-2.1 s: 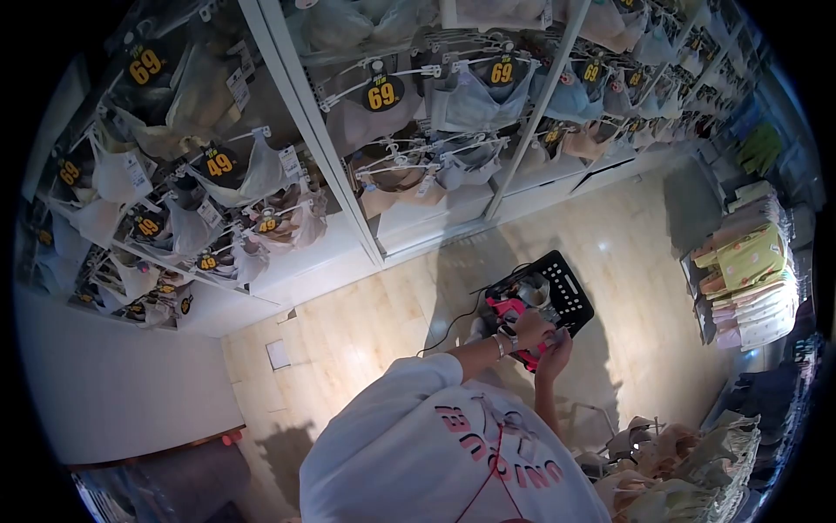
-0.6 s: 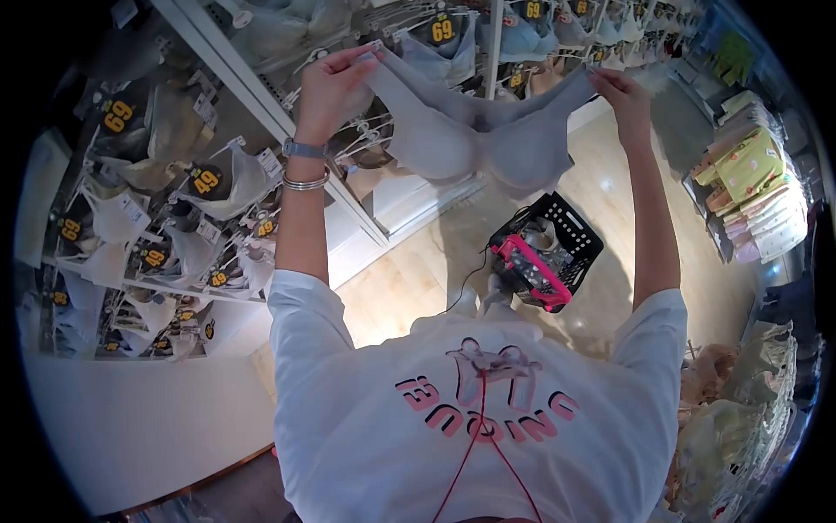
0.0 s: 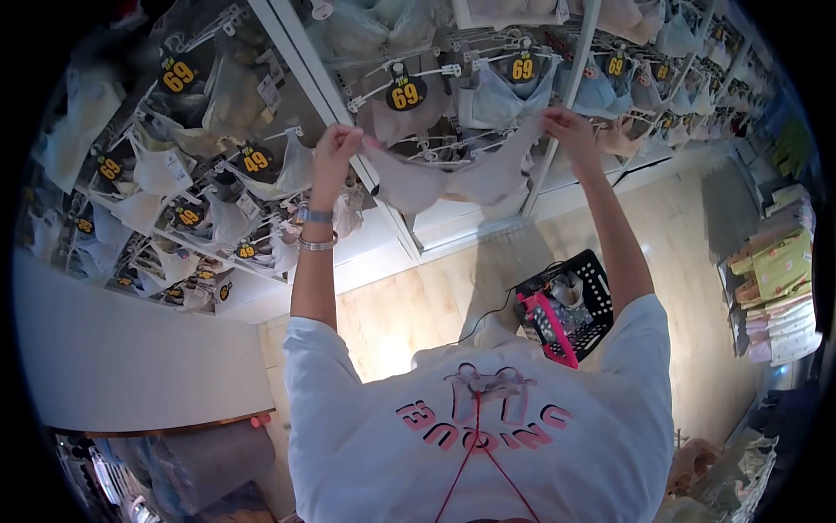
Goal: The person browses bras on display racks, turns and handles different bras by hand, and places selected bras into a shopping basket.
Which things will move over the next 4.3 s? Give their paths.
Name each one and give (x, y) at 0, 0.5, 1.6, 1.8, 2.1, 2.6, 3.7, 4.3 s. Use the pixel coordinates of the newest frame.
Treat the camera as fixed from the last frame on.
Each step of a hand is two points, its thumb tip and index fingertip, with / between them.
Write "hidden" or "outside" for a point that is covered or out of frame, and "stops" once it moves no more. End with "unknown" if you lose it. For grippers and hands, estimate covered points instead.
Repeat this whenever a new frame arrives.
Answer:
pale lilac seamless bra: (451, 180) (485, 158) (450, 93) (452, 95) (451, 105) (450, 116) (454, 126) (438, 118)
left hand: (360, 133)/(360, 135) (462, 137)/(456, 129) (433, 70)/(432, 72) (430, 65)/(431, 66) (430, 77)/(429, 72) (435, 78)/(433, 78) (441, 82)/(437, 83) (428, 86)/(428, 83)
right hand: (542, 120)/(539, 114) (494, 120)/(488, 116) (453, 74)/(453, 59) (448, 75)/(447, 59) (444, 79)/(442, 61) (445, 83)/(440, 77) (445, 87)/(443, 83) (446, 92)/(450, 91)

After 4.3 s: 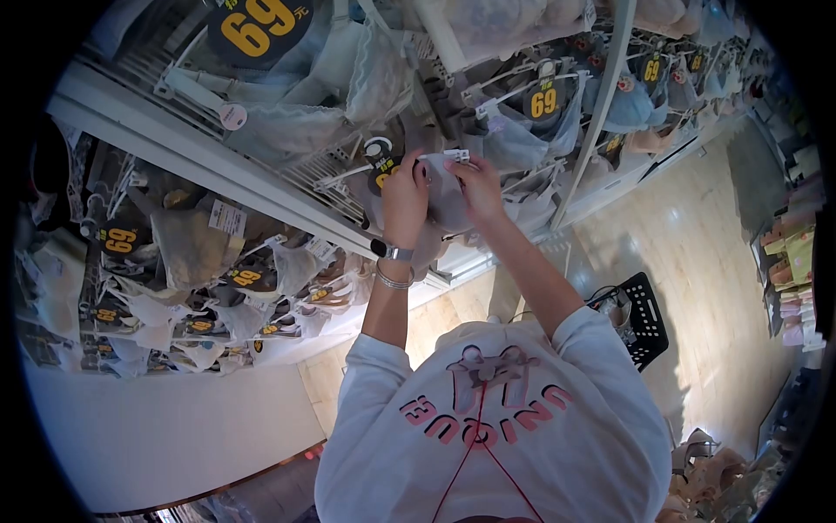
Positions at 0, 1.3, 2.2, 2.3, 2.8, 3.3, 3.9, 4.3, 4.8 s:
pale lilac seamless bra: (444, 207) (443, 209) (421, 267) (424, 274) (403, 266) (400, 264) (378, 231) stops
left hand: (423, 166)/(421, 159) (429, 167)/(426, 158) (385, 212)/(387, 195) (386, 221)/(386, 204) (318, 202)/(310, 187) (310, 197)/(307, 180) (341, 221)/(330, 205) (350, 210)/(343, 203) (352, 207)/(352, 203)
right hand: (449, 164)/(454, 155) (456, 178)/(459, 165) (398, 246)/(398, 252) (393, 245)/(394, 252) (384, 246)/(389, 242) (368, 248)/(371, 240) (356, 201)/(344, 195) (346, 193)/(336, 184) (339, 192)/(343, 181)

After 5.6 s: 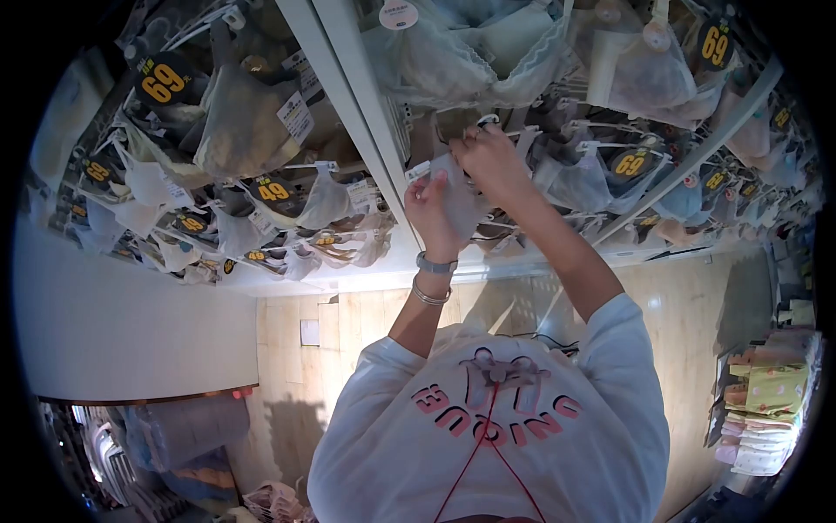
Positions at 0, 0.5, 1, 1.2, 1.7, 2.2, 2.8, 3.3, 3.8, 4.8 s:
pale lilac seamless bra: (465, 203) (451, 203) (456, 207) (457, 202) (468, 196) (491, 190) stops
black shopping basket with pink handle: (627, 364) (627, 364) (627, 364) (627, 364) (627, 364) (627, 364) (627, 364) (665, 396) (656, 412) hidden
left hand: (437, 174)/(434, 172) (412, 175)/(416, 178) (423, 184)/(424, 183) (423, 186)/(424, 184) (451, 217)/(418, 198) (481, 194)/(466, 171) (503, 267)/(505, 249) (578, 348)/(584, 345) (585, 410)/(574, 406) unknown
right hand: (468, 159)/(462, 149) (466, 155)/(464, 151) (468, 161)/(461, 149) (476, 179)/(462, 158) (557, 319)/(559, 307) (548, 333)/(549, 322) (565, 368)/(571, 360) (588, 430)/(584, 431) (579, 424)/(575, 423) (551, 396)/(550, 396)

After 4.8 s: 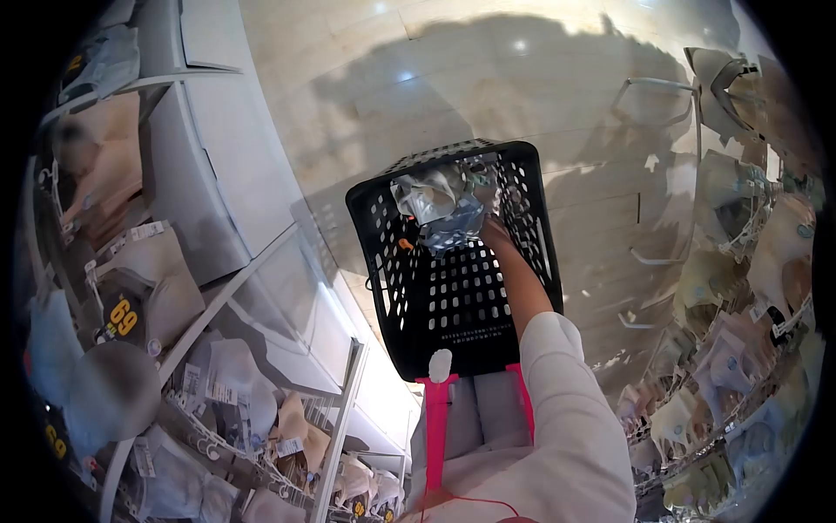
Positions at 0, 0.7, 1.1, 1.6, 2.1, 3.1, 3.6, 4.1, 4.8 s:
white strapless bra: hidden (447, 220) (506, 274) (530, 518) outside hidden outside hidden hidden
black shopping basket with pink handle: hidden hidden (453, 256) (462, 436) outside stops
right hand: (485, 227)/(486, 220) (451, 205)/(457, 199) (529, 285)/(522, 263) outside/(586, 487) outside unknown

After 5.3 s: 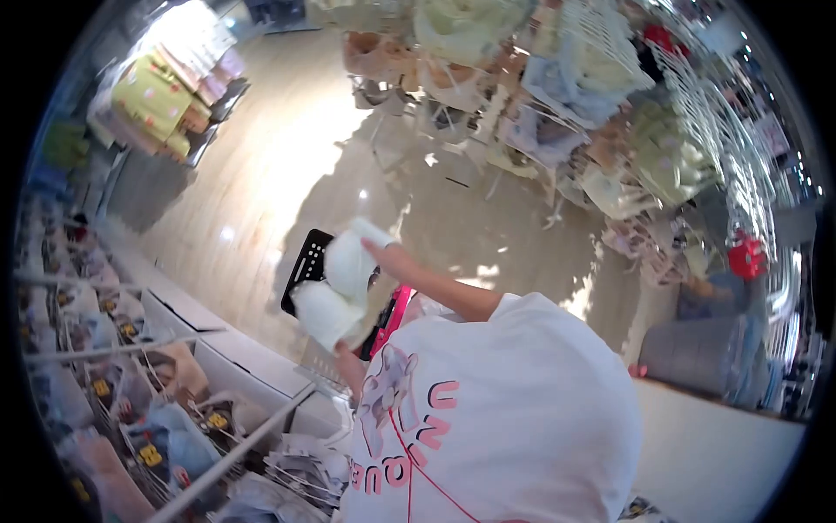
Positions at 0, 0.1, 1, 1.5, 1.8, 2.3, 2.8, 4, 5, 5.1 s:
white strapless bra: (340, 288) (367, 296) (403, 322) (396, 324) (395, 329) (404, 331) (421, 350) (380, 313) (386, 267) (391, 266)
black shopping basket with pink handle: (329, 285) (339, 289) (368, 305) (364, 309) (366, 313) (390, 314) (404, 317) (331, 323) (370, 306) (378, 303)
left hand: (337, 338)/(342, 337) (362, 338)/(361, 339) (391, 350)/(393, 347) (392, 353)/(393, 349) (392, 357)/(395, 352) (393, 361)/(401, 362) (403, 381)/(405, 383) (386, 339)/(388, 341) (408, 272)/(418, 276) (420, 264)/(419, 275)
right hand: (364, 240)/(369, 252) (369, 265)/(379, 276) (412, 300)/(419, 305) (416, 301)/(422, 307) (415, 302)/(422, 310) (424, 308)/(428, 313) (447, 330)/(450, 337) (400, 275)/(410, 282) (357, 234)/(368, 235) (362, 231)/(373, 231)

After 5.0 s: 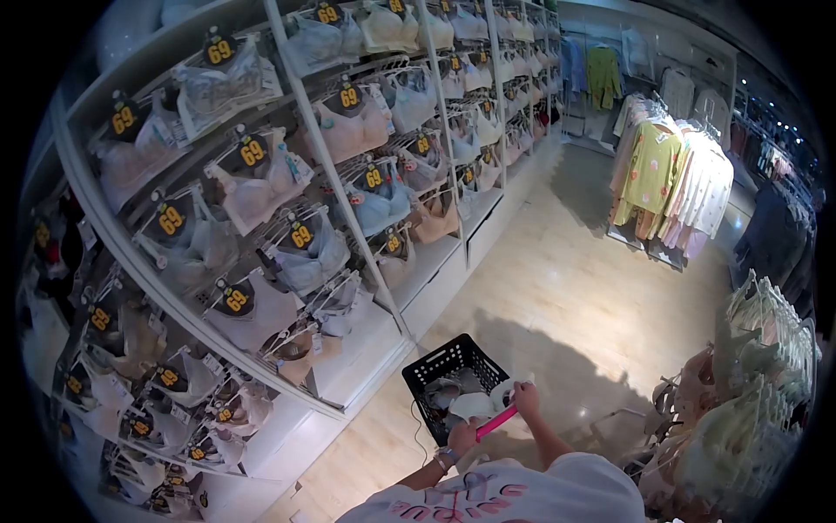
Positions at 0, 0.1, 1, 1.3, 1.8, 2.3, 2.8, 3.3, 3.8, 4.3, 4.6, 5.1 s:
white strapless bra: (486, 404) (487, 409) (496, 460) (495, 466) (518, 462) (496, 427) (496, 413) (470, 399) (459, 402) (433, 396) (420, 397) (406, 388)
black shopping basket with pink handle: (457, 386) (459, 394) (458, 452) (461, 458) (461, 453) (455, 440) (451, 440) (441, 441) (431, 434) (409, 422) (390, 419) (381, 393)
left hand: (478, 420)/(474, 430) (484, 433)/(476, 433) (489, 478)/(487, 483) (492, 481)/(487, 482) (521, 481)/(517, 484) (499, 444)/(497, 450) (505, 433)/(502, 433) (498, 421)/(480, 418) (484, 426)/(469, 421) (439, 440)/(411, 433) (411, 437)/(390, 426) (384, 424)/(369, 405)
right hand: (517, 382)/(516, 393) (521, 388)/(520, 398) (542, 441)/(543, 448) (540, 452)/(540, 459) (553, 438)/(556, 443) (529, 399)/(533, 407) (511, 377)/(518, 382) (480, 360)/(486, 366) (469, 365)/(475, 369) (457, 375)/(459, 381) (448, 380)/(447, 381) (434, 382)/(438, 390)

